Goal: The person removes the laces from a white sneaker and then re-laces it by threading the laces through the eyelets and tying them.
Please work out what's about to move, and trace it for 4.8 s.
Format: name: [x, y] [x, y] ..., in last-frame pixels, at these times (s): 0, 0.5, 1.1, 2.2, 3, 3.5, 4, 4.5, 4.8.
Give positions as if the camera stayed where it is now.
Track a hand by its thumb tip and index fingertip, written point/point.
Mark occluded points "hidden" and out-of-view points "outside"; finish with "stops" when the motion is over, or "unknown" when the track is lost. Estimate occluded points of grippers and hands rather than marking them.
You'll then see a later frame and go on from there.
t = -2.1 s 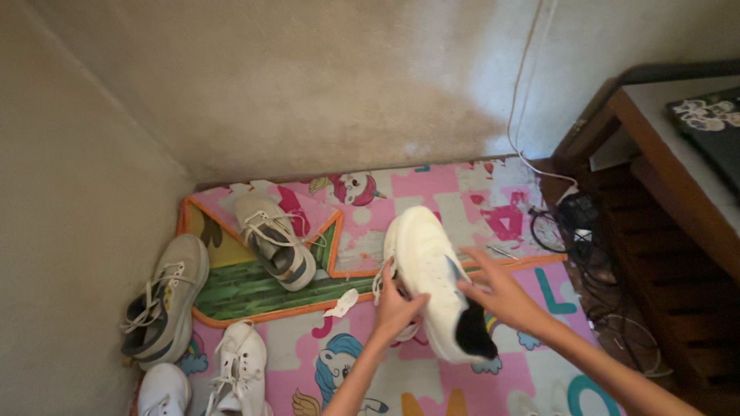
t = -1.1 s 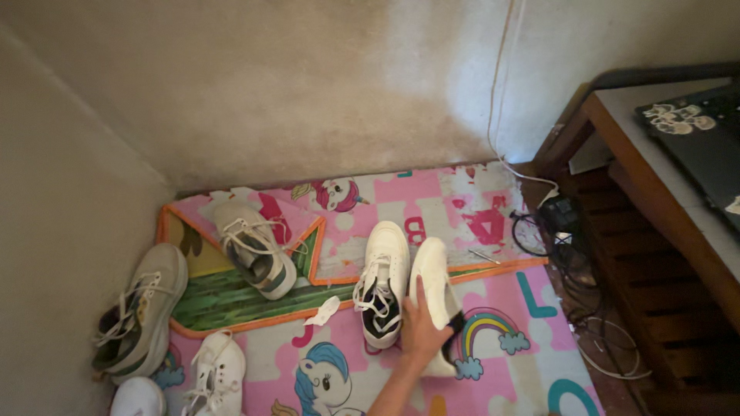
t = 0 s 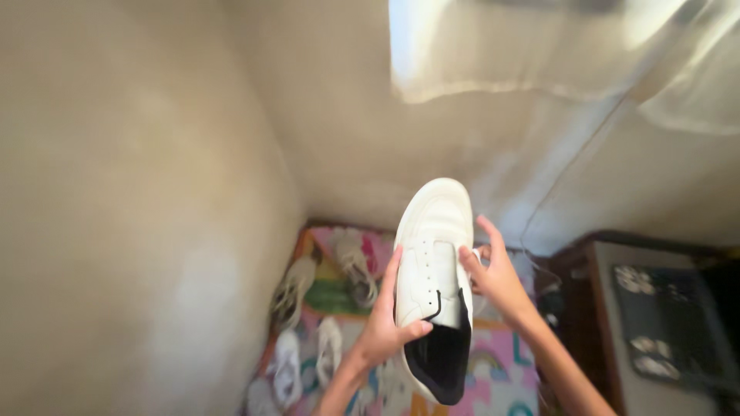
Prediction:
white sneaker with black lining: [435, 289] [378, 299] [307, 245] [220, 117] [233, 109] [239, 123] [134, 24] [177, 32] outside
white shoelace: [479, 289] [461, 280] [425, 204] outside hidden hidden hidden outside outside
left hand: [426, 330]/[397, 252] [345, 363]/[341, 270] [213, 187]/[330, 181] [104, 46]/[217, 64] [108, 61]/[221, 76] [122, 84]/[227, 97] [135, 86]/[231, 87] outside outside
right hand: [466, 253]/[472, 231] [500, 270]/[480, 242] [399, 146]/[411, 134] unknown

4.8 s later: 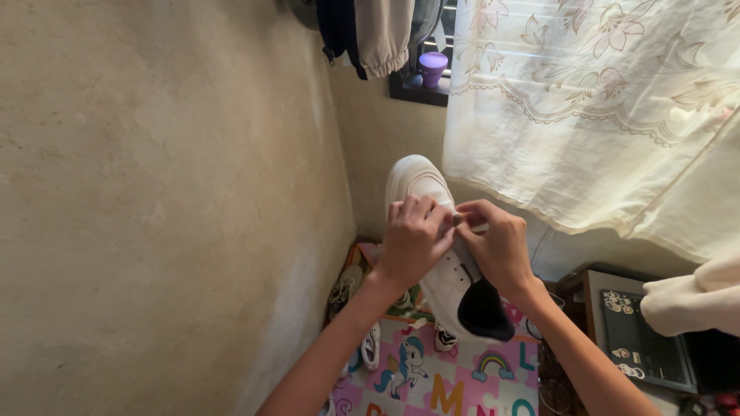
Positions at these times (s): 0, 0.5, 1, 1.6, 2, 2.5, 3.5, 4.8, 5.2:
white sneaker with black lining: [445, 250] [442, 246] [451, 234] [440, 235] [437, 237] [437, 233] [443, 282] [421, 278] [417, 270]
white shoelace: [456, 217] [456, 214] [456, 209] [445, 210] [437, 211] [369, 180] [421, 275] [434, 312] [425, 308]
left hand: [453, 231]/[444, 218] [454, 221]/[450, 213] [449, 215]/[440, 207] [445, 212]/[446, 202] [419, 231]/[417, 217] [267, 163]/[255, 156] [439, 241]/[434, 236] [423, 246]/[424, 228] [424, 239]/[428, 220]
right hand: [461, 221]/[461, 209] [458, 222]/[466, 215] [459, 212]/[468, 208] [457, 209]/[463, 205] [458, 203]/[466, 202] [454, 198]/[463, 200] [458, 261]/[464, 255] [433, 281]/[420, 276] [428, 278]/[417, 272]

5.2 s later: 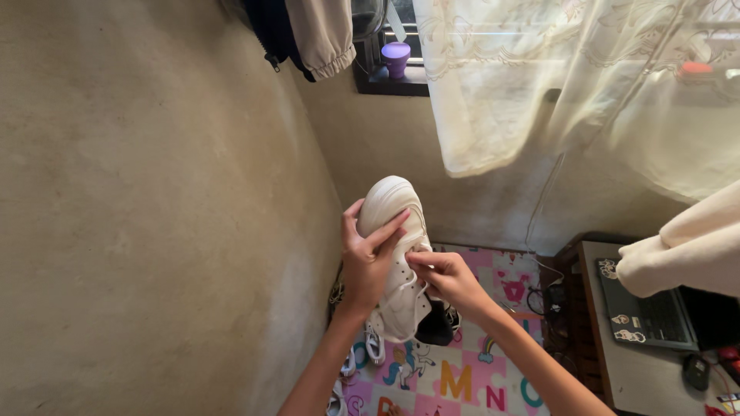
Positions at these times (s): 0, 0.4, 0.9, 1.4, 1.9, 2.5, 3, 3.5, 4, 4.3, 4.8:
white sneaker with black lining: [401, 261] [403, 257] [402, 250] [399, 244] [399, 241] [401, 241] [400, 249] [403, 248] [408, 275] [413, 274] [426, 275]
white shoelace: [415, 298] [422, 292] [423, 294] [434, 279] [433, 283] [409, 219] [414, 220] [419, 222] [386, 245] stops
left hand: [402, 230]/[403, 210] [412, 232]/[417, 210] [408, 222]/[416, 200] [406, 232]/[389, 172] [402, 227]/[394, 174] [396, 224]/[378, 174] [396, 224]/[380, 177] [401, 229]/[388, 185] [385, 248]/[369, 211] [381, 250]/[367, 209] [394, 236]/[398, 233]
right hand: [416, 267]/[405, 263] [414, 265]/[409, 267] [405, 252]/[397, 249] [422, 232]/[409, 226] [409, 225]/[396, 221] [409, 227]/[412, 216] [403, 231]/[403, 220] [422, 142]/[422, 140] [385, 205]/[394, 170] [413, 264]/[431, 224] [431, 268]/[449, 210]

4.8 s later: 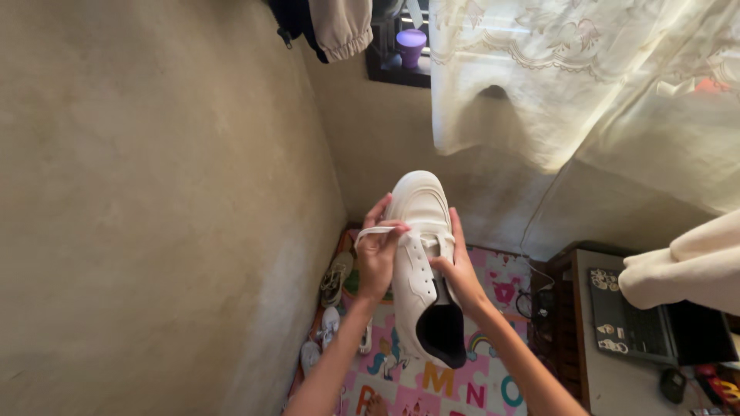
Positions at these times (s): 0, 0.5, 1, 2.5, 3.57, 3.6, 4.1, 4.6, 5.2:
white sneaker with black lining: [425, 267] [459, 275] [433, 274] [390, 268] [431, 296] [426, 295] [385, 274] [414, 299] [417, 300]
white shoelace: [393, 231] [360, 225] [391, 268] [447, 203] [389, 241] [392, 245] [406, 232] [420, 220] [440, 233]
left hand: [396, 226]/[400, 223] [246, 183]/[253, 181] [389, 245]/[381, 232] [376, 253]/[371, 253] [383, 150]/[387, 173] [395, 152]/[398, 171] [429, 126]/[425, 157] [429, 101]/[432, 126] [472, 135]/[451, 132]
right hand: [431, 260]/[454, 203] [465, 266]/[484, 220] [433, 278]/[470, 223] [519, 147]/[536, 103] [443, 237]/[453, 211] [449, 228]/[455, 207] [467, 156]/[457, 131] [460, 139]/[452, 112] [501, 135]/[503, 92]

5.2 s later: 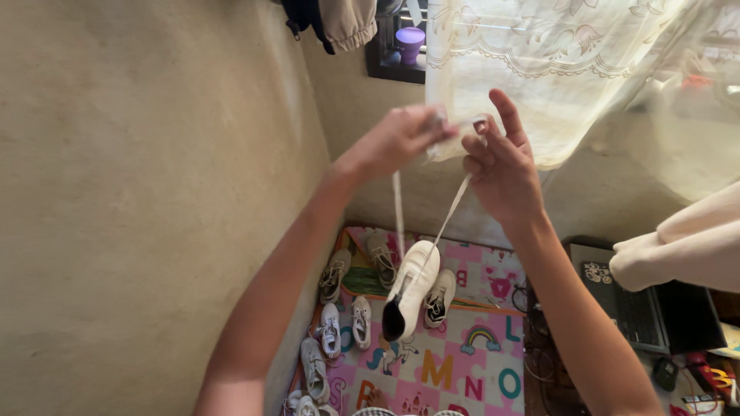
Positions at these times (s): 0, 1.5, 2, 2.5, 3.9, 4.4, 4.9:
white sneaker with black lining: [410, 290] [406, 268] [411, 254] [411, 254] [406, 242] stops
white shoelace: [432, 225] [415, 256] [411, 239] [411, 240] [399, 220] [400, 216] [392, 220]
left hand: [463, 130]/[443, 127] [426, 220]/[407, 195] [396, 232]/[397, 228] [397, 236]/[395, 234] [390, 229]/[388, 229] [396, 224]/[388, 222] [395, 224]/[388, 222]
right hand: [491, 130]/[492, 90] [422, 257]/[425, 265] [432, 244]/[430, 241] [439, 243]/[430, 224] [418, 238]/[412, 227] [436, 238]/[427, 227] [418, 236]/[410, 226]

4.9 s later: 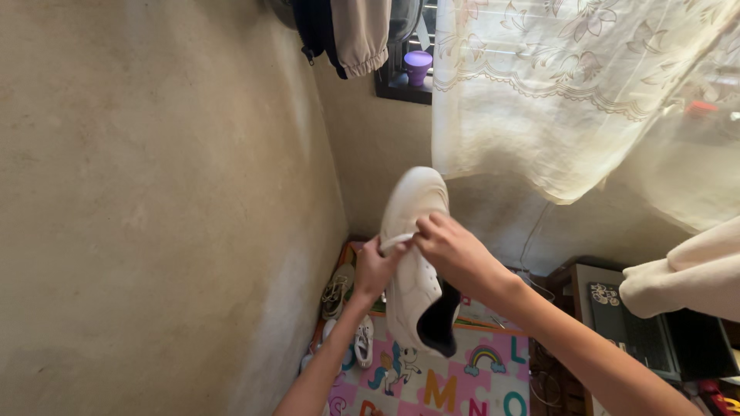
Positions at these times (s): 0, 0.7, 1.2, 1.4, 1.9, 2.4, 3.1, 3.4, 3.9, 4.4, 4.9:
white sneaker with black lining: [419, 261] [413, 247] [409, 251] [410, 253] [408, 247] [406, 250] [390, 235] [383, 231] [418, 248] [425, 248] [434, 244]
white shoelace: [404, 238] [411, 230] [403, 234] [402, 238] [401, 237] [393, 236] [410, 241] [420, 245] [425, 237] [427, 245] [431, 230]
left hand: [407, 242]/[399, 239] [399, 238]/[394, 239] [390, 243]/[390, 238] [391, 245]/[391, 241] [385, 242]/[386, 235] [380, 241]/[384, 240] [366, 229]/[367, 227] [363, 230]/[362, 228] [393, 228]/[375, 211] [413, 245]/[404, 245] [427, 259]/[423, 238]
right hand: [430, 255]/[422, 244] [416, 239]/[424, 232] [406, 251]/[404, 241] [418, 258]/[407, 248] [420, 258]/[403, 247] [407, 252]/[395, 243] [471, 285]/[471, 278] [500, 289]/[501, 283] [430, 300]/[453, 234] [451, 284]/[479, 231] [457, 293]/[477, 239]

